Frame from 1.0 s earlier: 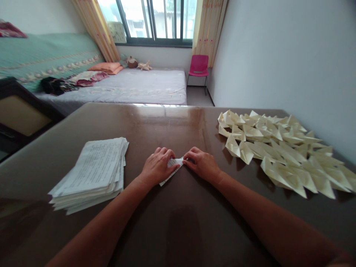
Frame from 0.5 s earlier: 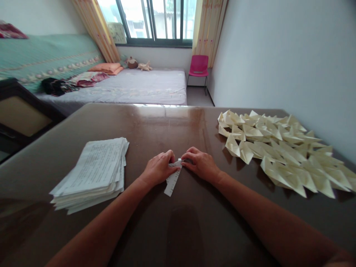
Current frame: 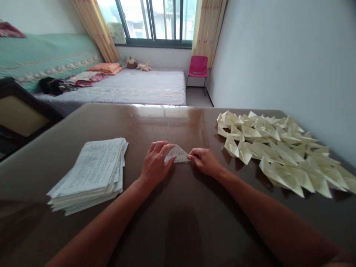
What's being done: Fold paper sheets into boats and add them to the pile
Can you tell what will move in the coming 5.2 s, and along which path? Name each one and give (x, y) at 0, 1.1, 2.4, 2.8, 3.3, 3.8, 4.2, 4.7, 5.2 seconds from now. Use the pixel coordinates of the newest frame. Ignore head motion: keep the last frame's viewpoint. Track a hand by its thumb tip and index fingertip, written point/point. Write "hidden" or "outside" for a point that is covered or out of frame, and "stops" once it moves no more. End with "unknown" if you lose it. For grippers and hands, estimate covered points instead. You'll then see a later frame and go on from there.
folded white printed paper sheet: (177, 155) (179, 165) (182, 167) (183, 166) (183, 161) (178, 160) (175, 164) (177, 164) (180, 155)
left hand: (175, 156)/(175, 148) (168, 163)/(176, 159) (180, 164)/(185, 158) (188, 180)/(188, 161) (178, 166)/(182, 161) (177, 160)/(173, 167) (180, 162)/(176, 167) (180, 163)/(175, 170) (175, 158)/(174, 163)
right hand: (189, 156)/(190, 160) (192, 158)/(187, 153) (193, 160)/(188, 162) (195, 156)/(187, 155) (192, 157)/(187, 159) (191, 160)/(187, 158) (190, 161)/(190, 160) (189, 163)/(186, 164) (194, 157)/(195, 161)

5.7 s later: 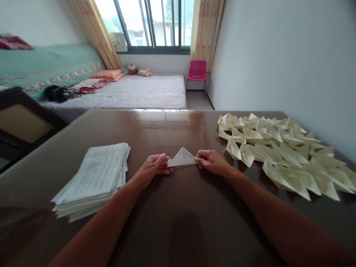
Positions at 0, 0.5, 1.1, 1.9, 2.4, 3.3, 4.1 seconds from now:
folded white printed paper sheet: (182, 158) (183, 158) (183, 160) (185, 163) (186, 167) (185, 169) (186, 173)
left hand: (170, 154)/(173, 162) (176, 162)/(177, 162) (172, 165)/(173, 165) (182, 166)/(182, 165) (184, 169)/(184, 166) (184, 168)/(185, 167) (184, 169)/(187, 168)
right hand: (197, 160)/(198, 165) (196, 160)/(197, 164) (195, 161)/(198, 165) (185, 172)/(182, 155) (183, 177)/(181, 159) (184, 174)/(180, 161) (186, 172)/(179, 161)

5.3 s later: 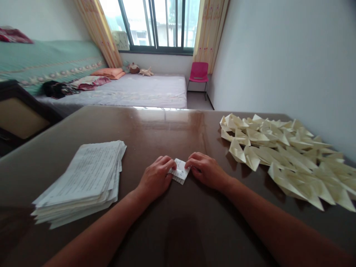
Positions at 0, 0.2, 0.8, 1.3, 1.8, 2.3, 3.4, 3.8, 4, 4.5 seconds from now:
folded white printed paper sheet: (180, 171) (178, 171) (179, 172) (181, 174) (179, 177) (177, 175) (179, 174) (179, 179) (179, 178) (179, 175)
left hand: (169, 173)/(175, 171) (169, 173)/(174, 174) (170, 178)/(178, 170) (176, 181)/(180, 172) (173, 187)/(180, 179) (176, 189)/(177, 187) (172, 181)/(176, 176) (173, 187)/(175, 184) (171, 179)/(174, 177) (170, 174)/(174, 163)
right hand: (194, 168)/(186, 170) (192, 172)/(184, 172) (188, 181)/(179, 176) (193, 161)/(187, 162) (181, 175)/(173, 167) (181, 187)/(172, 178) (184, 187)/(178, 175) (186, 184)/(180, 183) (185, 175)/(180, 171) (185, 168)/(185, 167)

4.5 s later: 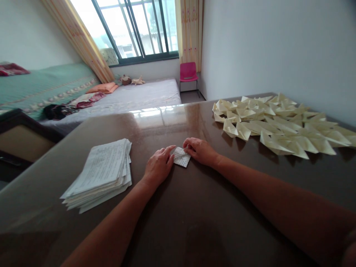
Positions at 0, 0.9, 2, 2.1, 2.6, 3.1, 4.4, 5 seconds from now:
folded white printed paper sheet: (181, 156) (182, 157) (187, 163) (187, 165) (177, 149) (180, 157) (179, 154) (178, 155)
left hand: (173, 156)/(176, 147) (169, 165)/(179, 160) (180, 167)/(180, 170) (181, 168)/(181, 169) (176, 155)/(172, 154) (175, 162)/(178, 162) (173, 163)/(180, 157) (171, 164)/(175, 163)
right hand: (186, 150)/(185, 149) (195, 157)/(194, 160) (188, 160)/(190, 155) (189, 162)/(192, 157) (179, 153)/(182, 142) (186, 159)/(184, 158) (189, 159)/(186, 157) (185, 161)/(178, 156)

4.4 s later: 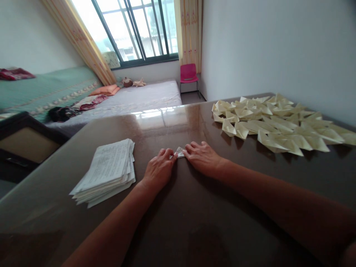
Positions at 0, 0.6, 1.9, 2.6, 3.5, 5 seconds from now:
left hand: (174, 161)/(180, 156) (172, 162)/(176, 161) (172, 153)/(168, 148) (175, 153)/(174, 147) (176, 154)/(174, 152) (175, 163)/(179, 162)
right hand: (189, 157)/(186, 155) (185, 159)/(179, 155) (184, 148)/(184, 146) (181, 153)/(177, 146) (179, 153)/(178, 149) (191, 161)/(185, 160)

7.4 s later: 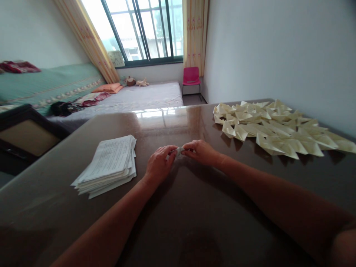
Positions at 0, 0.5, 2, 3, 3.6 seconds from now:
left hand: (176, 153)/(178, 150) (176, 154)/(180, 151) (171, 155)/(174, 143) (176, 156)/(177, 157) (177, 155)/(178, 154)
right hand: (182, 153)/(184, 154) (181, 156)/(181, 156) (188, 146)/(191, 145) (184, 158)/(181, 147) (184, 154)/(182, 154)

